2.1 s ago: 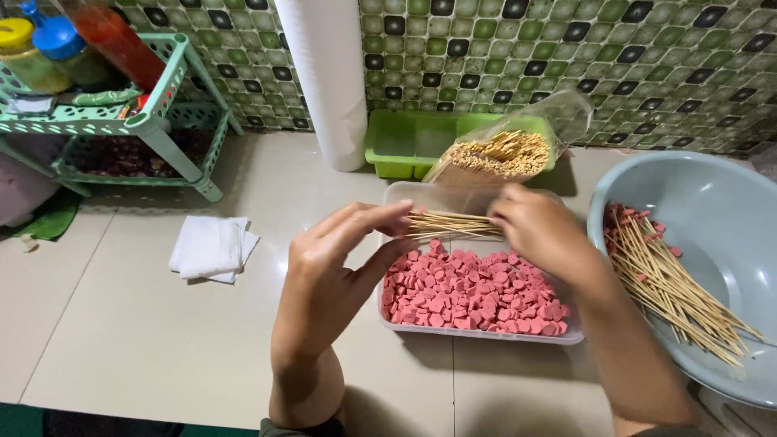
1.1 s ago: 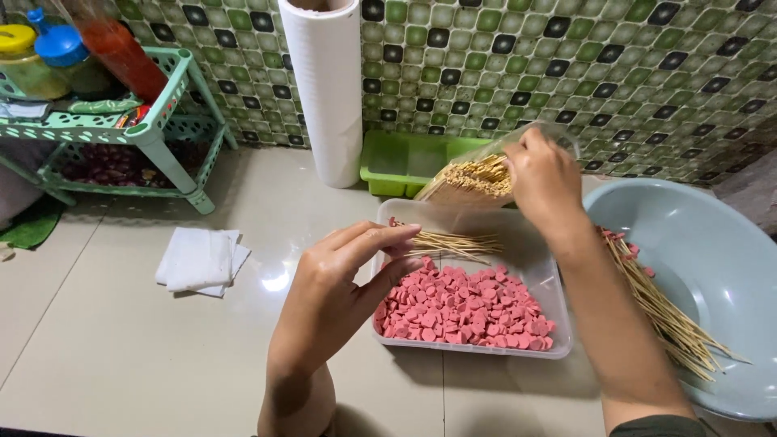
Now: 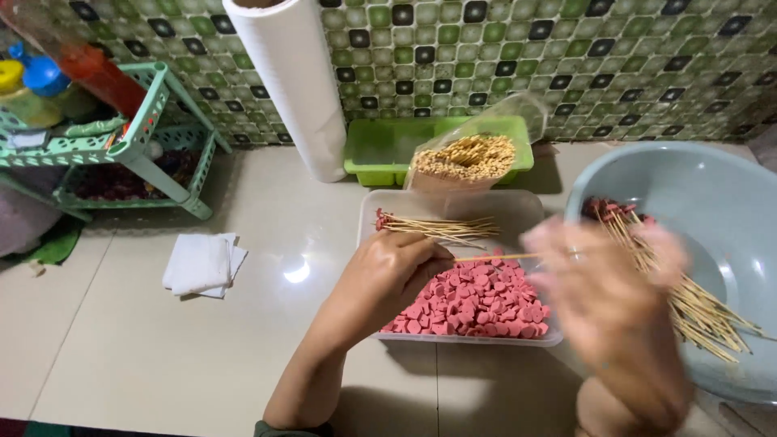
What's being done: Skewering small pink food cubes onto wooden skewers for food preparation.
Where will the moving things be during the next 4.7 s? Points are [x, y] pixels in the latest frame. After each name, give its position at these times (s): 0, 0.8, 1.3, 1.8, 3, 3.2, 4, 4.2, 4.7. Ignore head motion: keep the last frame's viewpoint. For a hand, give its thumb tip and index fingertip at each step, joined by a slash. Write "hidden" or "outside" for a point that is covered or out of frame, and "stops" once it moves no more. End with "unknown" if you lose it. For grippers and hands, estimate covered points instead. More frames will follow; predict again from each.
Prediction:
wooden skewer: [510, 256] [534, 274] [519, 244] [500, 240] [523, 236] [516, 245] [512, 255] stops
left hand: [447, 262]/[443, 262] [419, 250]/[410, 244] [442, 224]/[441, 211] [430, 226]/[441, 208] [406, 245]/[416, 247] [425, 247]/[407, 252] [418, 299]/[413, 283] [429, 292]/[430, 284] [399, 271]/[399, 276]
right hand: [556, 272]/[538, 246] [621, 301]/[559, 269] [615, 283]/[552, 243] [581, 266]/[520, 236] [593, 261]/[544, 235] [597, 273]/[539, 242] [598, 280]/[540, 252] stops

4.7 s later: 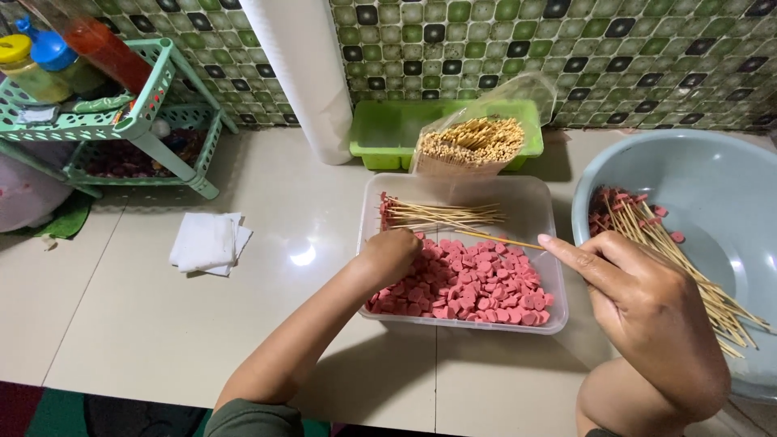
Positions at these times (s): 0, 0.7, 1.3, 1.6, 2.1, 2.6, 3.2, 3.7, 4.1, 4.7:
wooden skewer: [518, 243] [516, 237] [512, 236] [514, 240] [511, 244] [482, 232] [433, 213] hidden hidden hidden
small pink food piece: hidden [448, 213] [446, 219] [455, 227] [448, 232] hidden hidden hidden hidden hidden
left hand: [404, 257]/[404, 262] [439, 219]/[459, 207] [441, 226]/[456, 212] [456, 245]/[457, 219] [449, 251]/[448, 224] [425, 256]/[414, 197] [394, 246]/[381, 189] [399, 238]/[403, 195] [404, 234]/[409, 200] [406, 236]/[412, 203]
right hand: [603, 269]/[544, 240] [591, 259]/[543, 233] [584, 255]/[539, 230] [578, 261]/[536, 236] [560, 263]/[534, 237] [511, 239]/[510, 233] [449, 201]/[440, 195] [482, 136]/[483, 127] [482, 137]/[487, 132] [489, 127]/[489, 128]

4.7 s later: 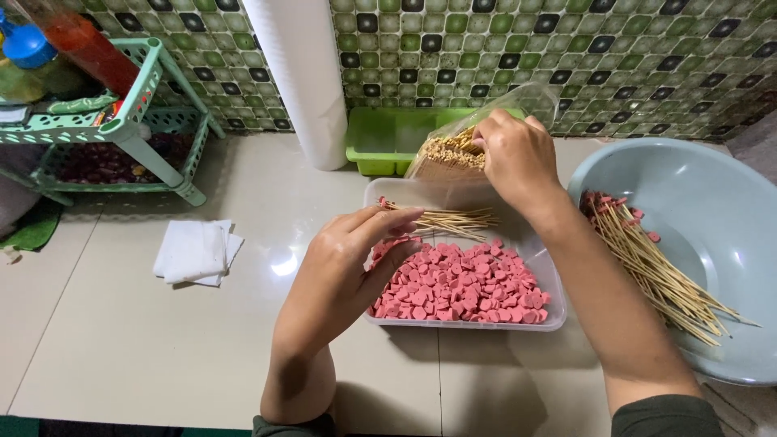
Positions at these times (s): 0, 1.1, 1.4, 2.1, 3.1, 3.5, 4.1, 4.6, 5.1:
wooden skewer: hidden [605, 175] [594, 214] [537, 224] [530, 248] [534, 249] [511, 243] [503, 249] [501, 254]
small pink food piece: hidden hidden hidden hidden hidden hidden [453, 229] [452, 238] [456, 245]
left hand: [417, 244]/[423, 211] [423, 231]/[430, 189] [455, 240]/[431, 209] [438, 231]/[442, 239] [411, 246]/[411, 244] [427, 242]/[424, 233] [451, 241]/[460, 214] [449, 249]/[455, 223] [463, 265]/[456, 242]
right hand: [479, 137]/[480, 139] [758, 189]/[702, 191] [750, 229]/[724, 224] [614, 211]/[618, 206] [588, 271]/[550, 246] [591, 270]/[554, 246] [565, 269]/[533, 242] [557, 272]/[524, 246] [554, 276]/[521, 250]

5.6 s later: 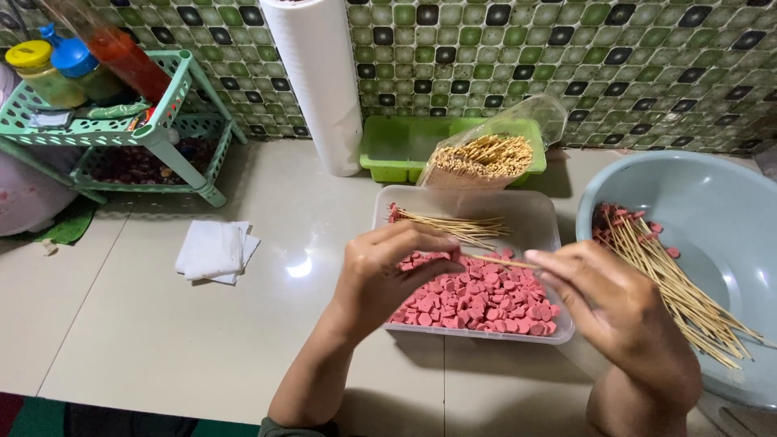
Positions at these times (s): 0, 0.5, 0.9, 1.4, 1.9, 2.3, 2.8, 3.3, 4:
wooden skewer: [510, 263] [451, 224] [444, 225] hidden hidden hidden hidden hidden hidden
wooden skewer: hidden hidden hidden hidden [581, 257] [544, 280] [584, 265] [577, 281] [574, 286]
left hand: [462, 275]/[453, 251] [425, 259]/[411, 203] [418, 258]/[406, 206] [420, 264]/[417, 220] [450, 270]/[452, 216] [480, 278]/[476, 281] [415, 246]/[415, 256] [424, 238]/[416, 252] [420, 245]/[408, 249]
right hand: [547, 284]/[531, 256] [491, 225]/[478, 226] [471, 223]/[464, 223] [503, 150]/[507, 135] [719, 264]/[696, 268] [603, 296]/[583, 284] [642, 287]/[620, 269] [642, 302]/[613, 280] [642, 305]/[612, 287]

